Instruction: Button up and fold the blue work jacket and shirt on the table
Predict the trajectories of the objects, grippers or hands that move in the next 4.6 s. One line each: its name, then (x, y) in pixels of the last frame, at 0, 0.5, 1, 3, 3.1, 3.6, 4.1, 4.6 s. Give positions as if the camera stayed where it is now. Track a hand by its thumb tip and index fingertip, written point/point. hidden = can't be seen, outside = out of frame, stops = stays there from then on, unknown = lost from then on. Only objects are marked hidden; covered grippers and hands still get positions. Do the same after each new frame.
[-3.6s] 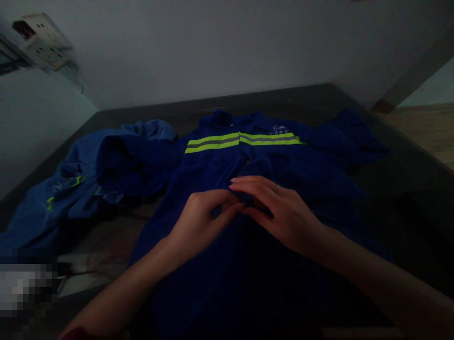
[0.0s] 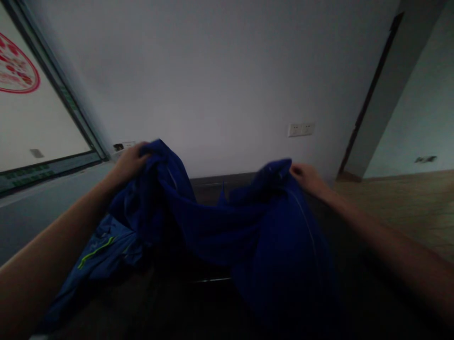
dark blue work jacket with reflective stripes: (238, 236) (238, 245) (219, 243) (139, 231) (139, 229) (136, 233) stops
left hand: (155, 151)/(154, 150) (213, 243)/(212, 221) (207, 235)/(202, 212) (127, 229)/(123, 224) (128, 227)/(114, 218) (241, 252)/(238, 262) (241, 284)/(238, 287) (243, 282)/(244, 290)
right hand: (287, 168)/(293, 175) (272, 244)/(263, 232) (242, 264)/(234, 253) (247, 255)/(240, 258) (246, 255)/(239, 257) (246, 241)/(250, 253) (243, 255)/(252, 275) (238, 256)/(249, 274)

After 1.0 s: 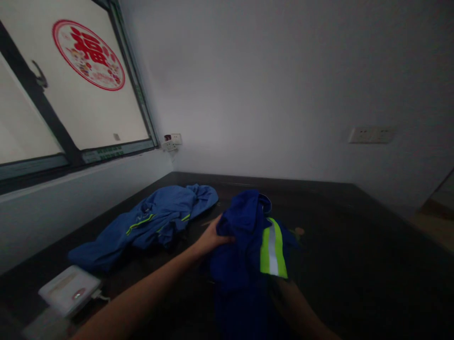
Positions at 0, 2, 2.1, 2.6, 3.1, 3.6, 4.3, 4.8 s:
dark blue work jacket with reflective stripes: (245, 253) (172, 216) (173, 214) (170, 219) stops
left hand: (235, 241)/(232, 214) (163, 212)/(161, 206) (164, 210)/(155, 199) (270, 274)/(265, 284) (266, 313)/(262, 315) (268, 310)/(269, 321) stops
right hand: (269, 287)/(260, 270) (276, 278)/(267, 279) (275, 278)/(267, 278) (278, 263)/(281, 278) (274, 280)/(282, 308) (268, 278)/(278, 305) stops

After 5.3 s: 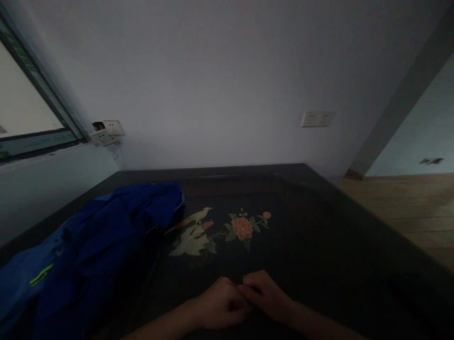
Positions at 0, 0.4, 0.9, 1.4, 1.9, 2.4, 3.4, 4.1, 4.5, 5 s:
left hand: (244, 313)/(243, 327) (244, 314)/(241, 326) (245, 314)/(238, 326) (244, 314)/(232, 322) (244, 315)/(233, 321) (245, 314)/(233, 322) (246, 314)/(236, 322) (244, 314)/(234, 321) (247, 294)/(239, 313) (159, 220)/(164, 202)
right hand: (238, 286)/(254, 299) (238, 287)/(253, 301) (238, 287)/(253, 302) (237, 288)/(252, 303) (237, 288)/(252, 303) (237, 287)/(252, 303) (236, 287)/(252, 302) (237, 287)/(251, 303) (242, 273)/(249, 293) (238, 275)/(247, 298)

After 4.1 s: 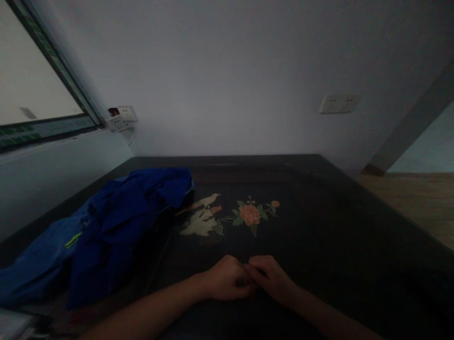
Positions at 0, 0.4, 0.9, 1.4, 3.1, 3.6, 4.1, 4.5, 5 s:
dark blue work jacket with reflective stripes: (124, 223) (124, 223) (128, 215) (121, 222) (258, 259) (241, 259) (252, 255) (248, 253) (257, 269)
left hand: (251, 289)/(241, 294) (254, 271)/(246, 287) (171, 201)/(176, 184) (154, 198)/(158, 186) (183, 177)/(175, 188) (158, 236)/(158, 231) (218, 192)/(216, 188) (223, 197)/(222, 192) (173, 226)/(177, 222)
right hand: (244, 264)/(258, 280) (250, 252)/(256, 271) (247, 254)/(253, 275) (163, 274)/(167, 276) (349, 192)/(341, 176) (364, 252)/(339, 238) (351, 218)/(336, 207) (305, 227)/(301, 226) (427, 301)/(407, 288)

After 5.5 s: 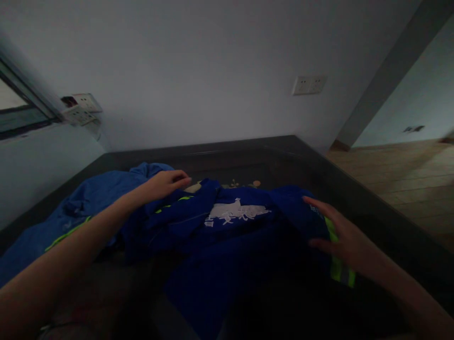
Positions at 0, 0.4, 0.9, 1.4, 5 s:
dark blue work jacket with reflective stripes: (234, 241) (236, 238) (238, 237) (234, 241) (248, 115)
left hand: (190, 180)/(188, 183) (209, 194)/(209, 193) (150, 163)/(149, 157) (167, 191)/(167, 176) outside
right hand: (306, 233)/(305, 199) (300, 207)/(291, 199) (331, 189)/(325, 188) (332, 203)/(332, 186) outside

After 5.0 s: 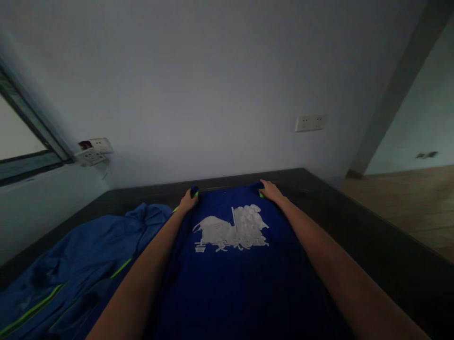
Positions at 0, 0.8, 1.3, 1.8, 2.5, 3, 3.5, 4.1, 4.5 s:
dark blue work jacket with reflective stripes: (238, 264) outside (241, 336) (232, 328) outside outside (246, 324) (241, 298) (242, 315)
left hand: (198, 194)/(195, 188) (145, 338)/(158, 300) outside/(70, 317) (44, 305)/(50, 287) outside (210, 285)/(211, 265) (186, 265)/(189, 248) (213, 239)/(211, 235) (226, 278)/(230, 269)
right hand: (260, 188)/(261, 181) outside/(329, 318) outside (359, 338)/(332, 303) outside/(370, 321) outside outside (265, 216)/(263, 211) unknown

